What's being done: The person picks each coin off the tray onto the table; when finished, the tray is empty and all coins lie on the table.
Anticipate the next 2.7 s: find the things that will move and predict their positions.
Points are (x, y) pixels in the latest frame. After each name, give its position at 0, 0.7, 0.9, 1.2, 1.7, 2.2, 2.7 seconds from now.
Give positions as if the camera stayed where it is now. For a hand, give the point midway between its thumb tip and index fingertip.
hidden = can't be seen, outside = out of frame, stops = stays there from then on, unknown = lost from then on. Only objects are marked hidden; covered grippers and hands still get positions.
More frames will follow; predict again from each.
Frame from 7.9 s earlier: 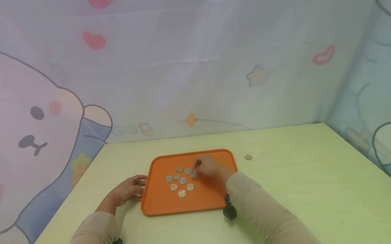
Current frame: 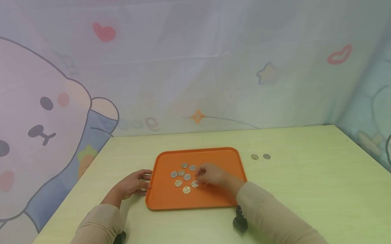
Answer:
silver coin: (195, 184) (194, 184) (194, 185) (195, 184) (197, 182) (202, 175) (212, 167)
right hand: (195, 176) (194, 179) (194, 180) (195, 179) (196, 175) (201, 168) (210, 162)

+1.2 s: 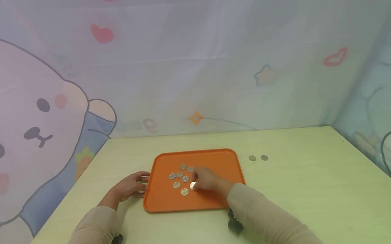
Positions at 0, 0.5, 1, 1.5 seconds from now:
silver coin: (193, 186) (195, 184) (200, 177) (210, 169)
right hand: (193, 181) (194, 177) (198, 170) (208, 164)

